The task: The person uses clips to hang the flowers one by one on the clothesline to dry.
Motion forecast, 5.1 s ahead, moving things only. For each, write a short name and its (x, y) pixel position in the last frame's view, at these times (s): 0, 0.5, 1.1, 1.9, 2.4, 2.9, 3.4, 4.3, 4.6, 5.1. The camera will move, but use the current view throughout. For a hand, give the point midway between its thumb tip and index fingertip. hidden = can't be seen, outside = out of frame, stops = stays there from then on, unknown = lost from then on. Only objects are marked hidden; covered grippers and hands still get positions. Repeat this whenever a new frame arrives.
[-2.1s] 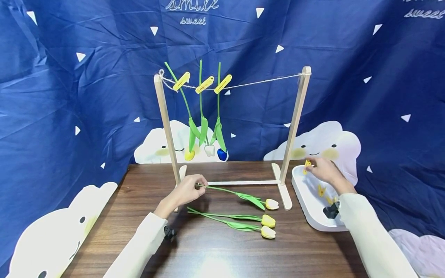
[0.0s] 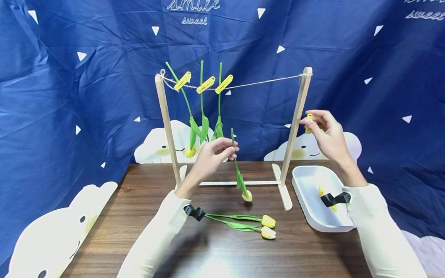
cream and orange tulip: (238, 171) (241, 151) (236, 134) (239, 129) (240, 130) (239, 130) (239, 131) (237, 124) stops
yellow clothespin: (309, 123) (288, 118) (265, 105) (249, 78) (245, 84) stops
left hand: (241, 147) (249, 121) (248, 98) (246, 93) (246, 95) (245, 96) (245, 97) (239, 114) (235, 130) (230, 156)
right hand: (310, 117) (292, 114) (270, 101) (260, 70) (256, 75) (252, 75) (260, 71) (282, 116) (292, 132) (308, 146)

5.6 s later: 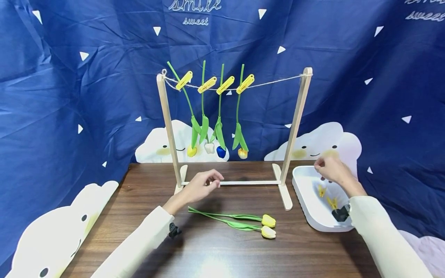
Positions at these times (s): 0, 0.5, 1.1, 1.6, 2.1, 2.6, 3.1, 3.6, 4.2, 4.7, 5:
yellow tulip: (235, 216) (235, 216) (236, 215) (235, 205) (234, 194) (232, 188) (233, 182) (235, 177) (250, 166) (256, 138) (255, 130)
yellow clothespin: (322, 191) (322, 191) (320, 192) (319, 192) (313, 173) (309, 160) (306, 146) (302, 133) (291, 127) (288, 109) (279, 102)
left hand: (226, 181) (218, 204) (218, 212) (218, 204) (214, 192) (215, 182) (224, 169) (237, 164) (258, 147) (266, 117) (266, 105)
right hand: (320, 167) (326, 184) (320, 186) (320, 188) (316, 173) (308, 158) (304, 144) (306, 133) (289, 127) (288, 109) (284, 98)

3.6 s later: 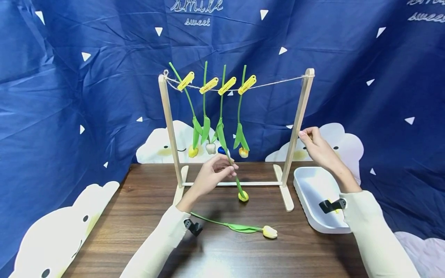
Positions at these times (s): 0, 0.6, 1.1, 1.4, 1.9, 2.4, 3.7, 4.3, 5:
yellow tulip: (236, 178) (252, 167) (258, 139) (257, 131) (259, 127) (260, 126) (260, 122) stops
yellow clothespin: (304, 134) (293, 128) (289, 110) (280, 103) (276, 80) (267, 84) stops
left hand: (238, 165) (260, 148) (267, 118) (268, 106) (270, 99) (268, 98) (265, 104) (253, 126) (233, 166)
right hand: (307, 133) (291, 128) (290, 110) (286, 98) (285, 73) (279, 73) (293, 90) (312, 119) (321, 155)

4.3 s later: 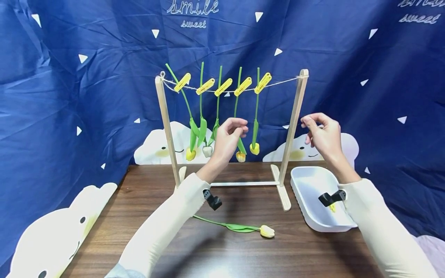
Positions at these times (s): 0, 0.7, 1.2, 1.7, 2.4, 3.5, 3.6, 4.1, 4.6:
pale yellow tulip: (230, 226) (230, 226) (230, 226) (230, 226) (230, 223) (228, 207) (228, 205) (228, 197) (230, 183)
yellow clothespin: (332, 206) (332, 206) (332, 206) (332, 206) (331, 203) (309, 173) (308, 170) (306, 159) (308, 144)
left hand: (249, 126) (230, 167) (210, 196) (200, 216) (203, 212) (208, 186) (209, 183) (221, 177) (236, 163)
right hand: (307, 119) (317, 155) (322, 186) unknown

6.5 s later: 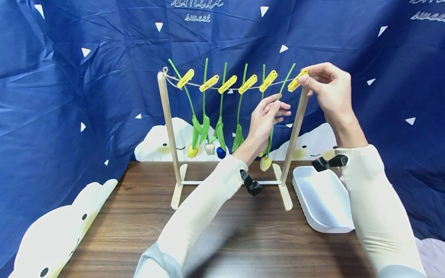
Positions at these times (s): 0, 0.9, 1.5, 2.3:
pale yellow tulip: (271, 130) (281, 120) stops
yellow clothespin: (298, 80) (285, 81) (286, 79) (287, 78)
left hand: (286, 98) (289, 95) (287, 95) (284, 107)
right hand: (306, 75) (293, 72) (295, 75) (305, 83)

